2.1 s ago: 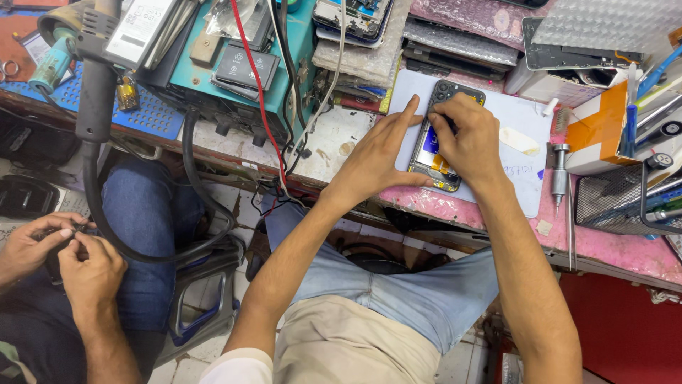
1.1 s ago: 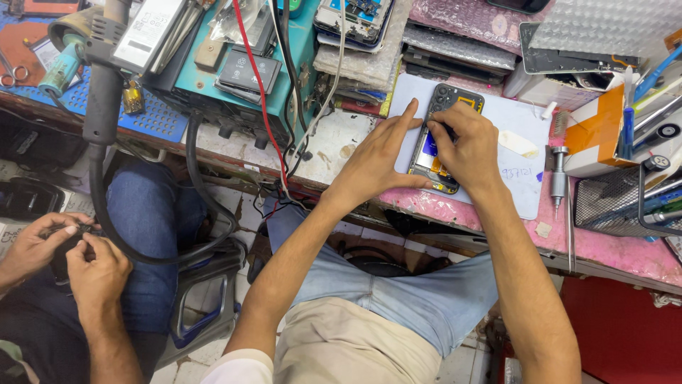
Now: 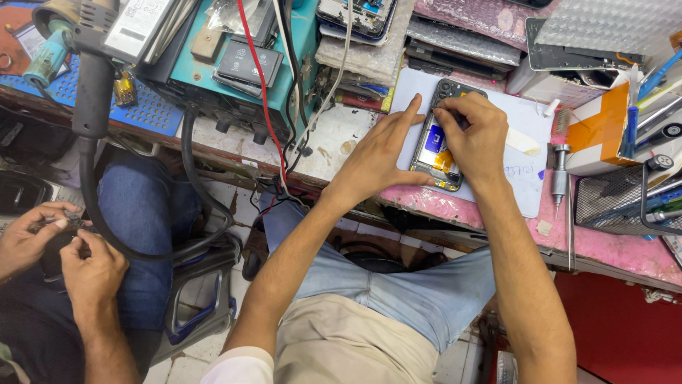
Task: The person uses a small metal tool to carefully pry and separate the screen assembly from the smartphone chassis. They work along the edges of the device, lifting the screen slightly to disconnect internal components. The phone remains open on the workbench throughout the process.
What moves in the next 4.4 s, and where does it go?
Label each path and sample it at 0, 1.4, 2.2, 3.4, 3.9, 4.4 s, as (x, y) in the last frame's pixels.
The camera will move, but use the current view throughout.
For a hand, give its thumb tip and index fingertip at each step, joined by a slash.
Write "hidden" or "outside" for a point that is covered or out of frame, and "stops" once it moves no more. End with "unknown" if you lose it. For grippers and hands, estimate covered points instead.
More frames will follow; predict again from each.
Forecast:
left hand: (429, 186)/(416, 94) (429, 186)/(418, 94) (430, 187)/(417, 96) (429, 186)/(416, 95) (428, 185)/(414, 93) (430, 161)/(415, 94)

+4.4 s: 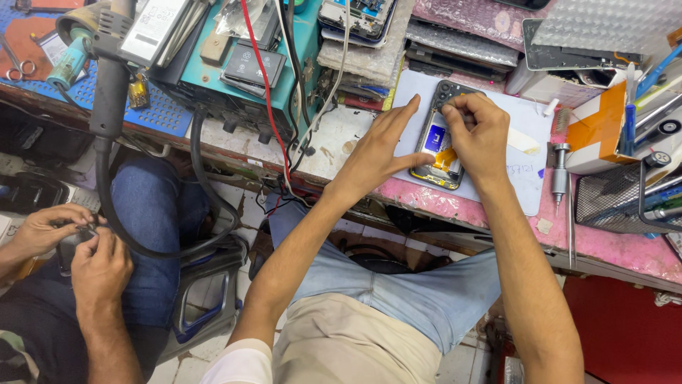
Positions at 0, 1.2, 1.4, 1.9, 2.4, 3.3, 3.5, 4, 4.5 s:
small metal pry tool: (443, 107) (464, 97) (466, 100) (455, 101) (439, 106) (438, 105) (432, 116) stops
left hand: (431, 162)/(416, 97) (400, 137)/(400, 114) (433, 147)/(437, 114) (435, 142)/(432, 126) (434, 145)/(422, 128) (437, 157)/(424, 78) (437, 156)/(425, 77) (426, 191)/(423, 91) (426, 189)/(426, 87)
right hand: (448, 108)/(450, 109) (465, 100)/(469, 88) (466, 105)/(466, 92) (453, 107)/(454, 96) (443, 109)/(444, 105) (444, 106)/(443, 106) (436, 118)/(434, 117) (442, 112)/(441, 110) (439, 112)/(437, 109)

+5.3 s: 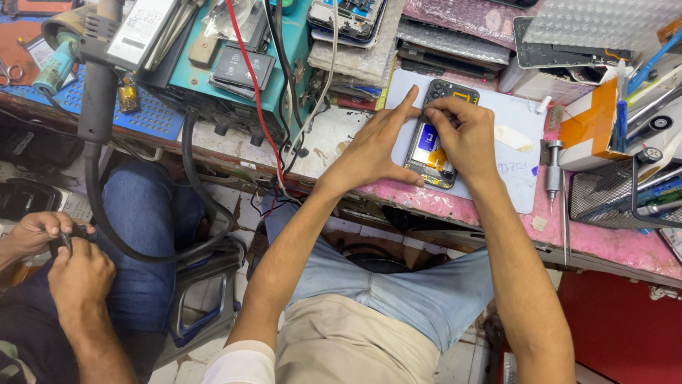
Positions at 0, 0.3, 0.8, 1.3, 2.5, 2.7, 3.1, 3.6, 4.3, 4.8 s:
small metal pry tool: (425, 110) (427, 111) (422, 114) (423, 114) (420, 116) (425, 109) (427, 108) (441, 98) stops
left hand: (418, 189)/(412, 87) (418, 189)/(412, 87) (418, 188)/(413, 86) (418, 189)/(412, 86) (417, 186)/(410, 85) (418, 187)/(410, 86) (418, 187)/(410, 86) (420, 135)/(411, 104) (417, 113)/(410, 118) (403, 112)/(401, 111)
right hand: (432, 111)/(429, 107) (430, 112)/(429, 108) (427, 115)/(425, 110) (429, 116)/(426, 112) (426, 119)/(423, 112) (431, 110)/(429, 107) (431, 109)/(430, 108) (448, 94)/(443, 95) (446, 94)/(443, 95) (441, 100)/(441, 91)

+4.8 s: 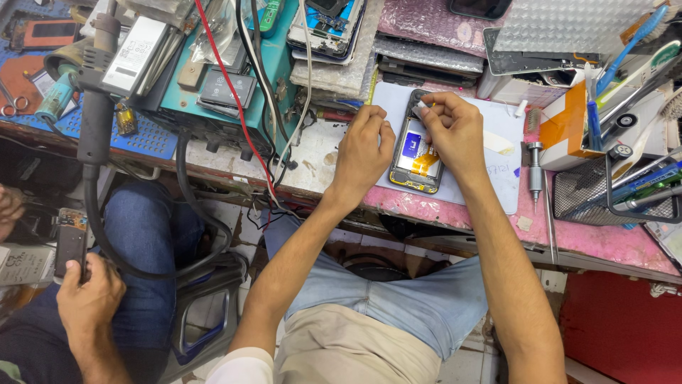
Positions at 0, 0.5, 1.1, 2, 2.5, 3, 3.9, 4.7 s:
small metal pry tool: (421, 103) (412, 113) (408, 123) stops
left hand: (387, 124)/(385, 123) (396, 131)/(396, 119) (394, 134)/(401, 122) stops
right hand: (423, 110)/(423, 102) (416, 118)/(416, 112) (413, 125)/(410, 120) (411, 133)/(416, 121) (409, 128)/(408, 115) (411, 125)/(411, 113) (410, 129)/(407, 118) (413, 123)/(412, 112)

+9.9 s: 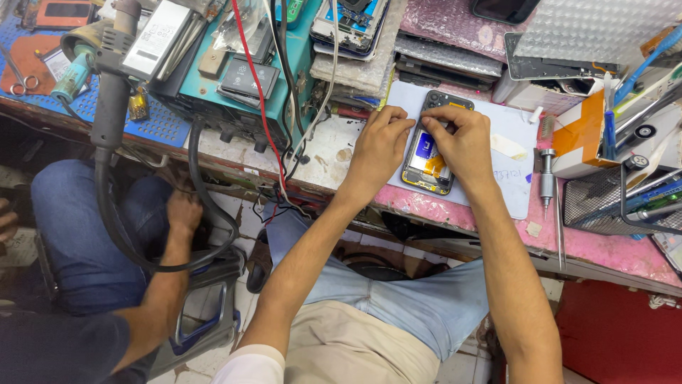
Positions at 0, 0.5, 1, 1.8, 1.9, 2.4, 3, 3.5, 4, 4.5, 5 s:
small metal pry tool: (422, 117) (422, 117) (447, 100) (447, 103) (448, 103) (447, 102) (439, 112) (441, 110) (424, 128) (417, 138) (419, 136)
left hand: (405, 132)/(412, 122) (406, 132)/(412, 123) (402, 141)/(422, 130) (394, 136)/(403, 138) (390, 139)/(409, 127) (397, 137)/(405, 141) (414, 133)/(408, 136) (402, 131)/(395, 132) (402, 167)/(395, 117) (417, 196)/(403, 107) (417, 197)/(402, 108)
right hand: (427, 120)/(426, 114) (426, 120)/(426, 114) (450, 103)/(451, 96) (447, 107)/(451, 99) (448, 107)/(450, 99) (448, 108)/(453, 96) (441, 117)/(441, 112) (443, 115)/(442, 111) (429, 136)/(427, 125) (425, 143)/(421, 136) (427, 140)/(422, 134)

